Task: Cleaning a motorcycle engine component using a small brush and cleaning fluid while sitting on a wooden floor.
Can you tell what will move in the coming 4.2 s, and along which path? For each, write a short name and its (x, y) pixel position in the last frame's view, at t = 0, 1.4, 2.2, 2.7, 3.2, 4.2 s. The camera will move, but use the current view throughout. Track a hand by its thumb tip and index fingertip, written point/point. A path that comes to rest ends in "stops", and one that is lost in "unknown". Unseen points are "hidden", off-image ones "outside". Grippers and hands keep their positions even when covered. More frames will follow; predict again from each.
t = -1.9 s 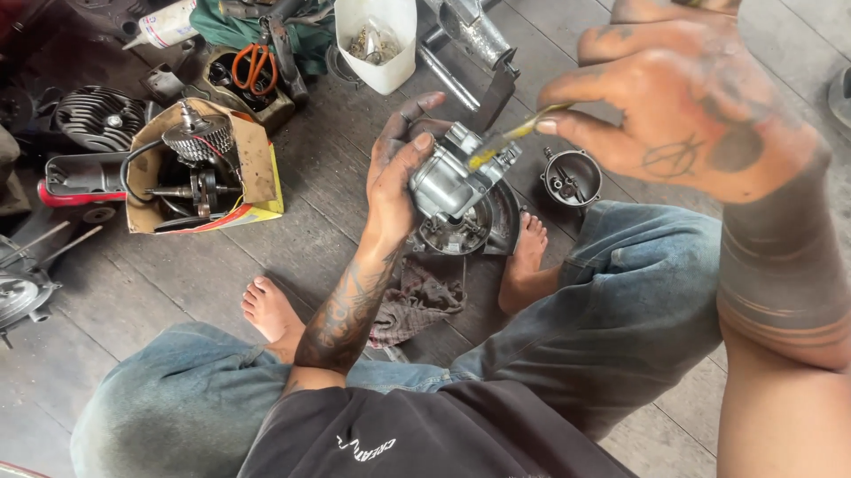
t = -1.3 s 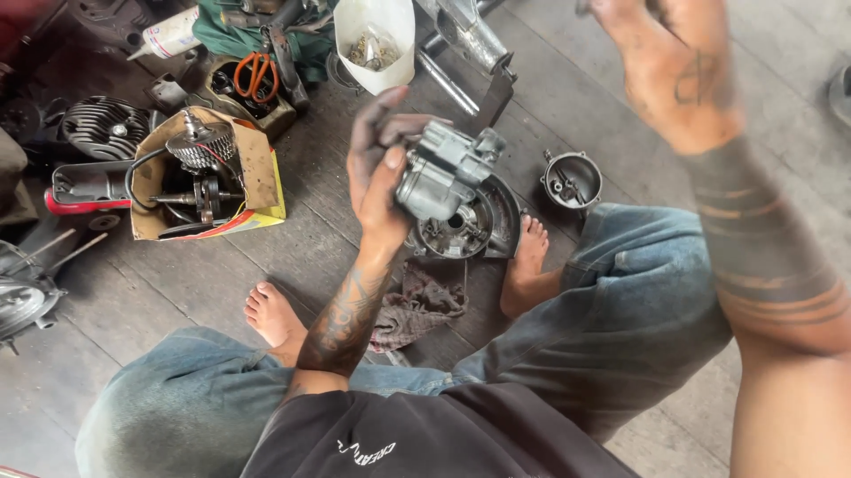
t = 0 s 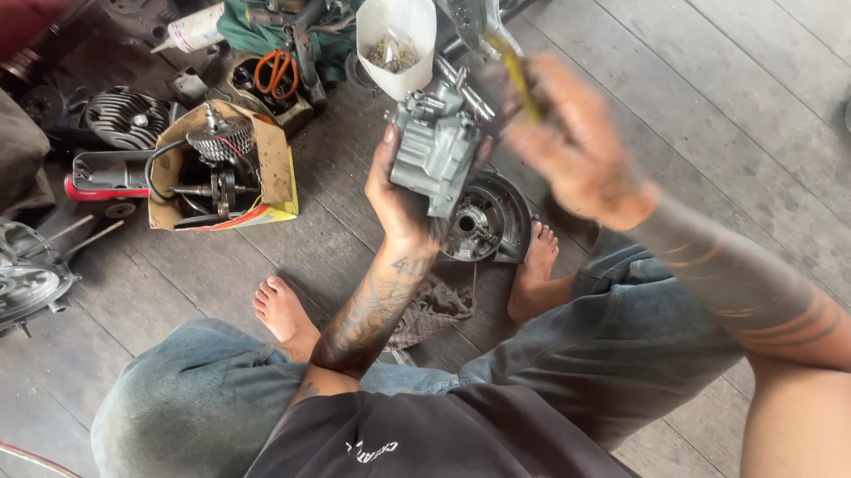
silver metal carburetor body: (433, 150) (462, 163) (464, 155) (471, 156) (472, 169) (465, 159)
small yellow-handled brush: (519, 77) (502, 165) (498, 162) (500, 144) (499, 135) (500, 168)
left hand: (389, 138)/(425, 108) (432, 136)/(446, 121) (432, 130)/(445, 115) (440, 131)/(461, 124) stops
right hand: (510, 123)/(493, 92) (529, 160)/(531, 144) (539, 136)/(539, 126) (523, 141)/(525, 128) (535, 134)/(535, 115) (535, 145)/(540, 126)

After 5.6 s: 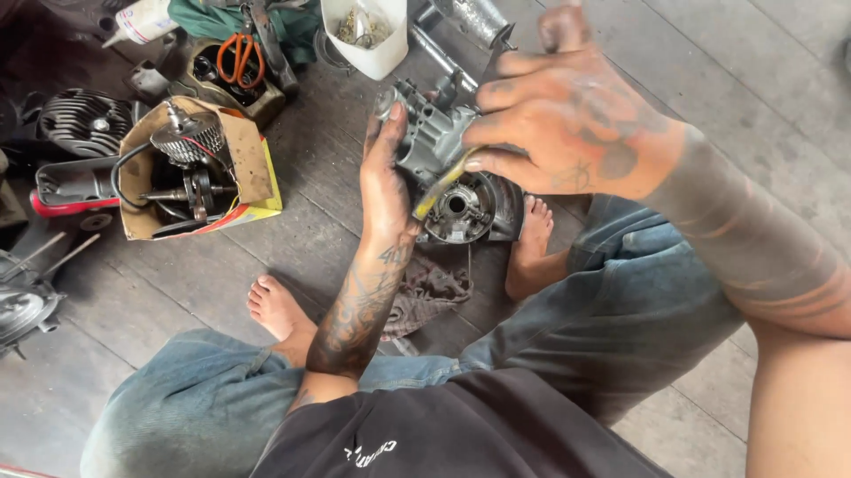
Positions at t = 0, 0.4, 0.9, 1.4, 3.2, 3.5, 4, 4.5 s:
silver metal carburetor body: (431, 135) (428, 132) (420, 127) (410, 125) (422, 128) (425, 134) (423, 132) (421, 125)
small yellow-handled brush: (452, 174) (447, 156) (458, 174) (472, 139) hidden hidden hidden (567, 56)
left hand: (394, 111)/(413, 94) (399, 115)/(405, 80) (373, 109)/(398, 91) (367, 112)/(399, 88) (364, 115)/(402, 90) (361, 117)/(392, 96) (359, 123)/(399, 87) (371, 129)/(422, 82)
right hand: (500, 127)/(500, 110) (482, 127)/(484, 107) (503, 138)/(502, 124) (495, 135)/(497, 112) unknown

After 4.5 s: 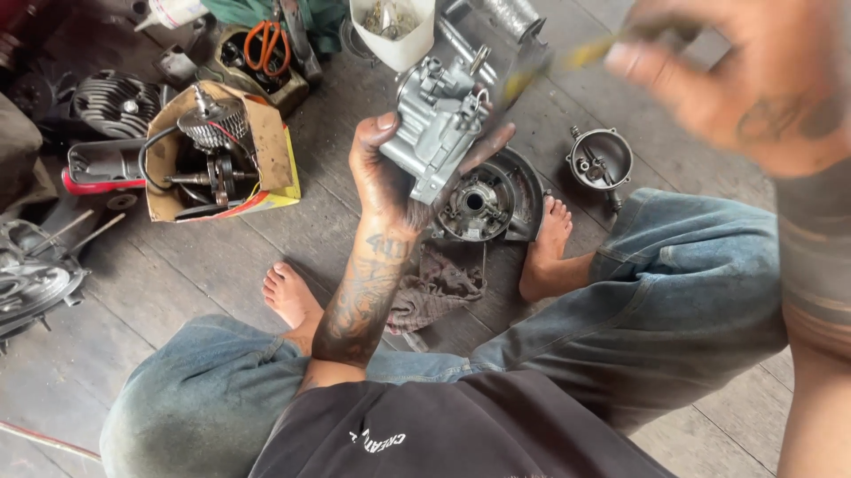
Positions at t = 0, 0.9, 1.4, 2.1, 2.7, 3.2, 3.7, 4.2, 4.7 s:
silver metal carburetor body: (440, 122) (428, 125) (403, 121) (389, 122) (393, 126) (417, 145) (411, 134) (414, 139) (409, 126)
small yellow-handled brush: (592, 53) (531, 121) (519, 114) (515, 134) (516, 52) (516, 50) (552, 43) (504, 70) outside
left hand: (390, 124)/(442, 78) (384, 125)/(423, 93) (369, 127)/(396, 91) (357, 140)/(348, 71) (366, 154)/(360, 76) (361, 109)/(443, 80) (355, 102)/(418, 72) (353, 97)/(413, 77) (377, 135)/(373, 84)
right hand: (608, 51)/(627, 32) (546, 108)/(560, 94) (537, 135)/(545, 134) (539, 154)/(547, 147) (531, 72)/(533, 65) (538, 55)/(553, 47) (573, 48)/(582, 40) (538, 56)/(557, 60) outside

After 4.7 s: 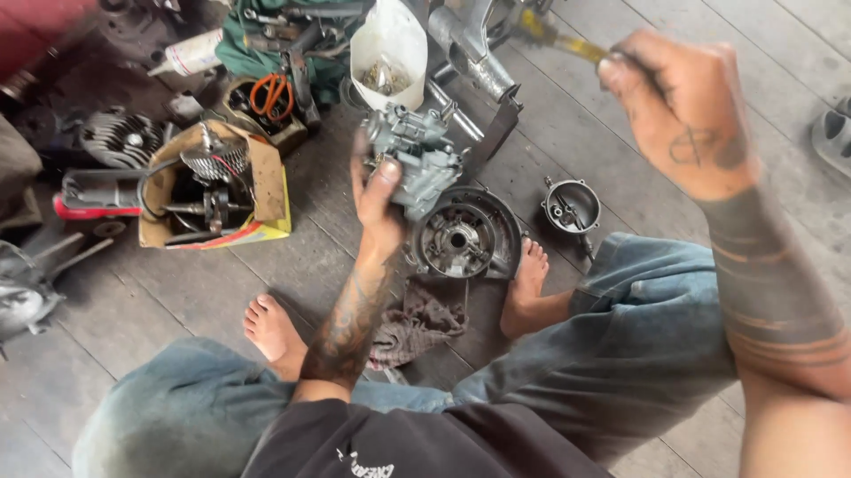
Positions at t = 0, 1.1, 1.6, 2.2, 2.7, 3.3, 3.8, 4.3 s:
silver metal carburetor body: (415, 159) (423, 189) (443, 190) (456, 182) (458, 178) (453, 174) (456, 174) (468, 179)
small yellow-handled brush: (582, 49) (512, 165) (531, 140) (512, 150) (518, 137) (558, 92) (536, 109) (552, 132)
left hand: (387, 164)/(387, 123) (458, 228)/(434, 147) (474, 225)/(454, 145) (484, 208)/(458, 131) (483, 208)/(455, 133) (481, 208)/(452, 134) (483, 205)/(457, 132) (482, 200)/(469, 139)
right hand: (608, 61)/(611, 65) (529, 136)/(544, 115) (562, 107)/(575, 92) (552, 132)/(567, 123) (561, 126)/(570, 118) (569, 119)/(575, 105) (564, 124)/(572, 121) (580, 136)/(583, 129)

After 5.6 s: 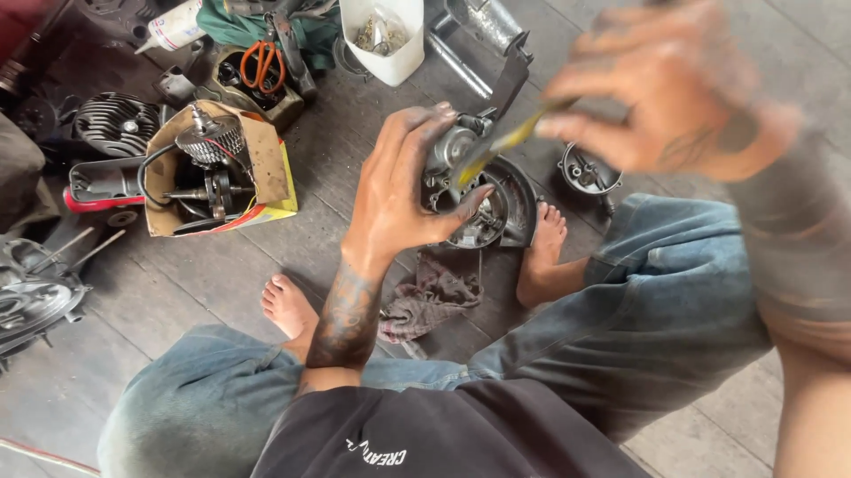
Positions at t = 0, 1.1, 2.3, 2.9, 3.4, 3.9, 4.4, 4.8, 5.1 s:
silver metal carburetor body: (459, 162) (475, 170) (471, 175) (464, 179) (448, 168) (438, 152) (435, 149) (427, 140) (421, 143)
small yellow-handled brush: (516, 135) (562, 119) (678, 25) (543, 117) (518, 156) (506, 127) (505, 119) (467, 146) (499, 101)
left hand: (484, 189)/(452, 112) (497, 199)/(471, 124) (500, 214)/(468, 132) (498, 213)/(463, 130) (488, 205)/(447, 123) (485, 186)/(435, 112) (482, 181)/(432, 116) (476, 172)/(421, 107) (472, 168)/(408, 101)
right hand: (557, 109)/(573, 101) (586, 106)/(599, 93) (739, 57)/(721, 12) (572, 107)/(607, 91) (550, 117)/(578, 104) (530, 123)/(565, 111) (519, 118)/(552, 104) (496, 124)/(538, 111) (510, 107)/(548, 94)

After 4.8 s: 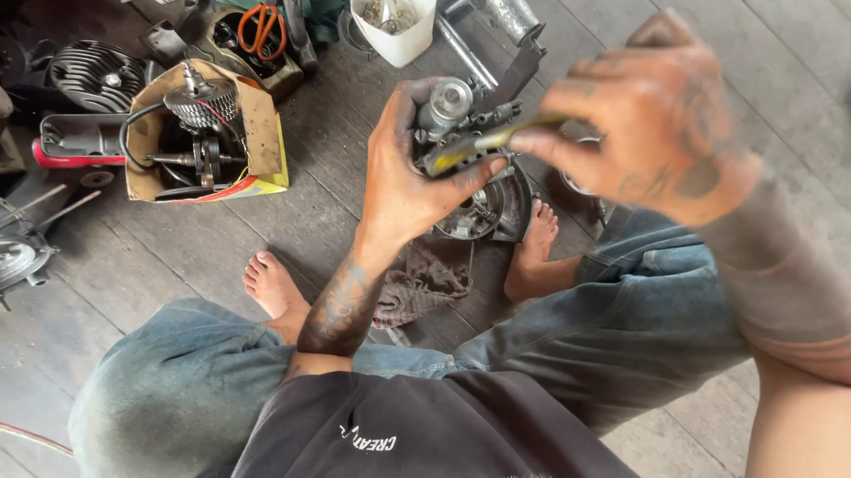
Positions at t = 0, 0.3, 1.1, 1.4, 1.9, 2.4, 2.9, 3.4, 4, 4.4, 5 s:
silver metal carburetor body: (455, 129) (451, 130) (457, 141) (458, 140) (442, 147) (439, 160) (434, 165) (448, 162) (423, 143) (432, 147) (394, 138)
small yellow-handled brush: (493, 139) (533, 98) (537, 118) (534, 124) (515, 135) (556, 103) (570, 113) (564, 106) (530, 114) (533, 124) (535, 173)
left hand: (500, 167)/(454, 93) (498, 163)/(445, 86) (495, 166)/(439, 90) (495, 170)/(444, 93) (491, 176)/(433, 98) (478, 197)/(413, 121) (477, 200)/(406, 133) (481, 208)/(419, 136) (422, 189)/(393, 91) (390, 166)/(405, 103) (348, 168)/(380, 73)
right hand: (526, 121)/(571, 113) (543, 106)/(583, 98) (565, 112)/(594, 108) (561, 111)/(591, 106) (544, 120)/(580, 102) (586, 86)/(612, 74) (594, 102)/(615, 89) (589, 105)/(610, 96) (569, 124)/(588, 114) (558, 138)/(576, 146) (561, 159)/(593, 180)

